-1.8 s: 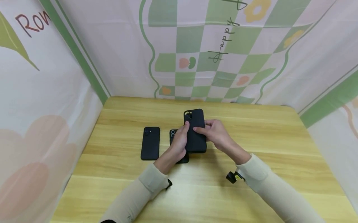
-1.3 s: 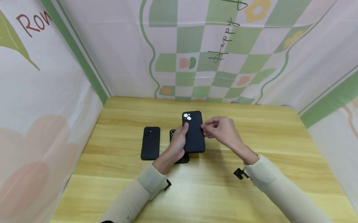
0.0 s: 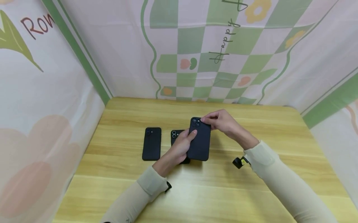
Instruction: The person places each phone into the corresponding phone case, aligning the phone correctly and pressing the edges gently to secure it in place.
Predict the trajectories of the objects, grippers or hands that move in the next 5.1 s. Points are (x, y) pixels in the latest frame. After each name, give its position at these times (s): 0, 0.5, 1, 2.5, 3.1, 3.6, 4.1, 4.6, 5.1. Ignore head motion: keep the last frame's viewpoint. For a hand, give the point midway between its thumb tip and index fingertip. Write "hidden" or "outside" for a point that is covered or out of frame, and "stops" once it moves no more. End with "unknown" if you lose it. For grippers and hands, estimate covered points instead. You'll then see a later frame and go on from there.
right hand: (209, 121) (209, 121) (207, 122) (213, 124) (212, 126) (212, 125) (210, 130) (210, 133) (211, 136)

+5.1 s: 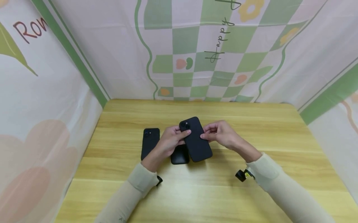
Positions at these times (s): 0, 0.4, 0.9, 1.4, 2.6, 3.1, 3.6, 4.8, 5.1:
phone in black case: (196, 139) (194, 138) (191, 131) (190, 128) (192, 128) (195, 134) (200, 134) (195, 127) (195, 127)
left hand: (199, 130) (196, 129) (190, 122) (189, 120) (191, 121) (194, 127) (198, 128) (193, 122) (192, 122)
right hand: (208, 135) (207, 134) (209, 135) (212, 135) (215, 134) (219, 138) (222, 133) (218, 137) (218, 138)

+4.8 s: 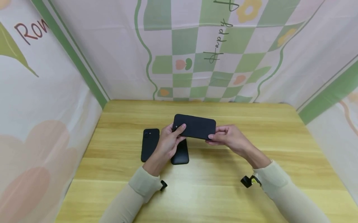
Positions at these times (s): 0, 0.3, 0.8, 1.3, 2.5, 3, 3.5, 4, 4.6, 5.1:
phone in black case: (195, 127) (194, 127) (195, 128) (195, 127) (200, 142) (202, 144) (206, 144) stops
left hand: (192, 122) (191, 122) (192, 123) (193, 122) (203, 137) (207, 138) (211, 137) (211, 138) (209, 139) (207, 139)
right hand: (217, 137) (217, 138) (219, 140) (217, 139) (213, 141) (215, 145) (219, 146) stops

